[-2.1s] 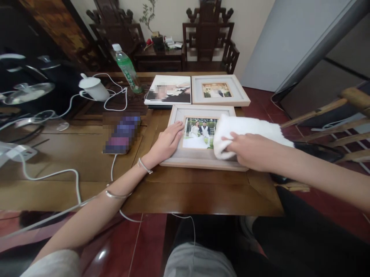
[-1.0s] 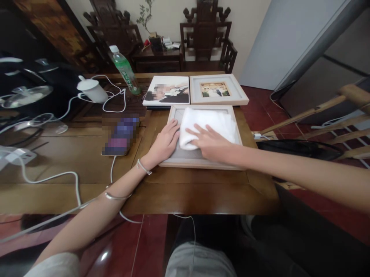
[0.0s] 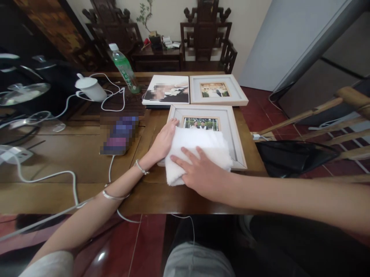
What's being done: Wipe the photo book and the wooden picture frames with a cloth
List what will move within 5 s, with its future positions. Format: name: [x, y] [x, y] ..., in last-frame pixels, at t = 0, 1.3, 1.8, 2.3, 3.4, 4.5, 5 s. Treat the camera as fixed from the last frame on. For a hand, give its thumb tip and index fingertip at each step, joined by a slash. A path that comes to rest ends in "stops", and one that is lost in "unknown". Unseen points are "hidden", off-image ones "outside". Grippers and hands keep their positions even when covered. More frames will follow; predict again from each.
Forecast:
white cloth: [197, 154] [200, 102] [245, 107] [240, 139] [231, 129] [225, 128] [226, 131]
left hand: [175, 124]/[181, 122] [172, 135]/[184, 132] [170, 137]/[184, 132] [169, 137]/[184, 132] [177, 136]/[183, 128] stops
right hand: [188, 177]/[183, 180] [197, 119]/[186, 117] [238, 122]/[228, 123] [256, 144]/[231, 150] [231, 146]/[211, 142] [223, 146]/[202, 139] [224, 150]/[203, 147]

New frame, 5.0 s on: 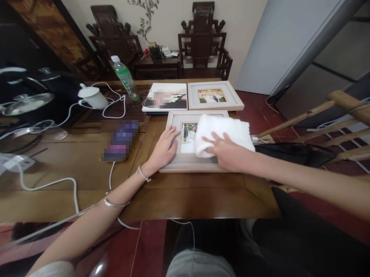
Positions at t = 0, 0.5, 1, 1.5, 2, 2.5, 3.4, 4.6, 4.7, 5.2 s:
white cloth: [223, 135] [221, 140] [221, 115] [212, 156] [215, 112] [210, 155] [214, 160] [206, 158] [203, 152] [194, 115]
left hand: [176, 140]/[182, 133] [176, 139]/[181, 131] [176, 139]/[180, 132] [178, 140]/[181, 132] [178, 140]/[180, 132] [179, 140]/[182, 132] [178, 138]/[182, 130] [178, 136]/[182, 130] [178, 135]/[181, 128] [176, 134]/[175, 121]
right hand: [222, 154]/[201, 152] [220, 158]/[200, 155] [218, 134]/[203, 129] [212, 176]/[191, 174] [213, 132]/[198, 128] [226, 170]/[194, 179] [223, 180]/[195, 184] [210, 180]/[189, 180] [205, 171]/[185, 172] [189, 131]/[179, 131]

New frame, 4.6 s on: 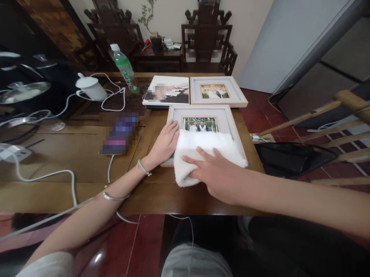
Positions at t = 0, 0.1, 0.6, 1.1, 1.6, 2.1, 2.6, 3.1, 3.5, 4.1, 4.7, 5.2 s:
white cloth: [207, 155] [204, 149] [196, 110] [212, 140] [205, 140] [252, 139] [241, 109] [260, 147] [238, 113] [234, 155] [191, 103] [241, 103]
left hand: [179, 132]/[183, 126] [179, 130]/[182, 123] [178, 129]/[177, 116] [179, 130]/[179, 120] [176, 131]/[181, 125] stops
right hand: [211, 177]/[189, 176] [206, 168]/[185, 168] [190, 127]/[180, 126] [214, 160]/[196, 161] [198, 161]/[188, 163] [237, 157]/[229, 163] [233, 121]/[224, 123] [248, 168]/[234, 167] [238, 129]/[223, 129] [229, 176]/[211, 174] [183, 118]/[176, 118] [232, 116]/[223, 114]

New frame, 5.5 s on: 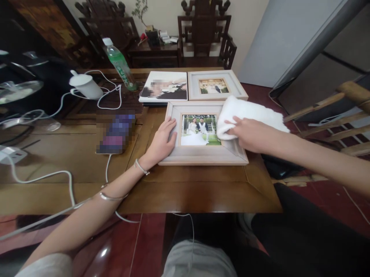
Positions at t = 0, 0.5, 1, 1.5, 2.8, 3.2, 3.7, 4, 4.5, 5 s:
white cloth: [250, 118] [238, 107] [250, 146] [199, 147] [221, 147] [215, 100] [216, 148] [210, 131] [207, 121] [196, 130]
left hand: [175, 133]/[179, 123] [176, 133]/[180, 124] [175, 132]/[179, 123] [172, 129]/[180, 123] [176, 132]/[180, 124] [177, 132]/[181, 124] [177, 132]/[181, 123] [177, 132]/[181, 123] [177, 131]/[181, 124] [172, 124]/[175, 113]
right hand: [241, 135]/[229, 138] [233, 121]/[219, 120] [239, 172]/[218, 163] [180, 171]/[177, 171] [221, 170]/[200, 172] [215, 122]/[196, 116] [218, 170]/[202, 178] [211, 151]/[187, 149] [207, 141]/[187, 140] [193, 152]/[180, 152]

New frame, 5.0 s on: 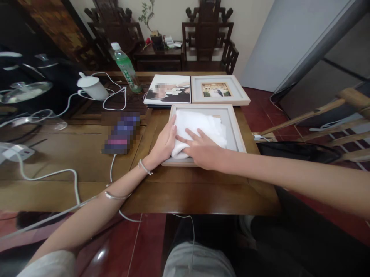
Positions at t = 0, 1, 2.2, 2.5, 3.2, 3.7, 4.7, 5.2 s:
white cloth: [198, 132] [204, 103] [201, 141] [201, 153] [198, 150] [237, 144] [214, 149] [260, 138]
left hand: [175, 125]/[178, 115] [183, 137]/[187, 126] [176, 127]/[180, 118] [178, 127]/[181, 119] [177, 125]/[182, 122] [184, 134]/[184, 124] [181, 135]/[184, 129] [183, 137]/[184, 128]
right hand: [196, 154]/[183, 154] [196, 120]/[186, 117] [194, 162]/[186, 166] [195, 177]/[184, 179] [187, 170]/[183, 177] [232, 161]/[226, 173] [203, 169]/[198, 175] [255, 155]/[251, 167]

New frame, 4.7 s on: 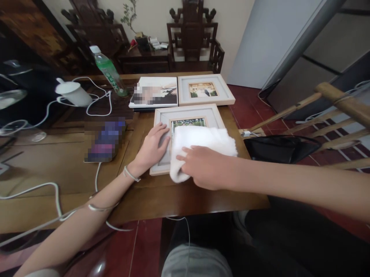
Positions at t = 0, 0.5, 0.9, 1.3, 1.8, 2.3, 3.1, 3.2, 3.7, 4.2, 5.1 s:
white cloth: [202, 149] [244, 135] [220, 135] [212, 108] [211, 146] [211, 103] [210, 111] [210, 105] [205, 157] [203, 104] [184, 121]
left hand: [169, 137]/[173, 131] [172, 139]/[173, 130] [172, 140]/[175, 130] [170, 140]/[170, 130] [170, 140]/[170, 129] [169, 139]/[171, 129] [168, 138]/[171, 127] [168, 138]/[172, 127] [168, 137]/[172, 127] [170, 136]/[171, 124] [166, 132]/[165, 117]
right hand: [193, 170]/[188, 176] [241, 151]/[239, 163] [220, 146]/[208, 152] [214, 124]/[199, 124] [210, 165]/[190, 164] [212, 121]/[195, 117] [212, 129]/[194, 125] [212, 123]/[195, 119] [206, 181]/[187, 183] [200, 123]/[182, 116] [182, 138]/[173, 139]

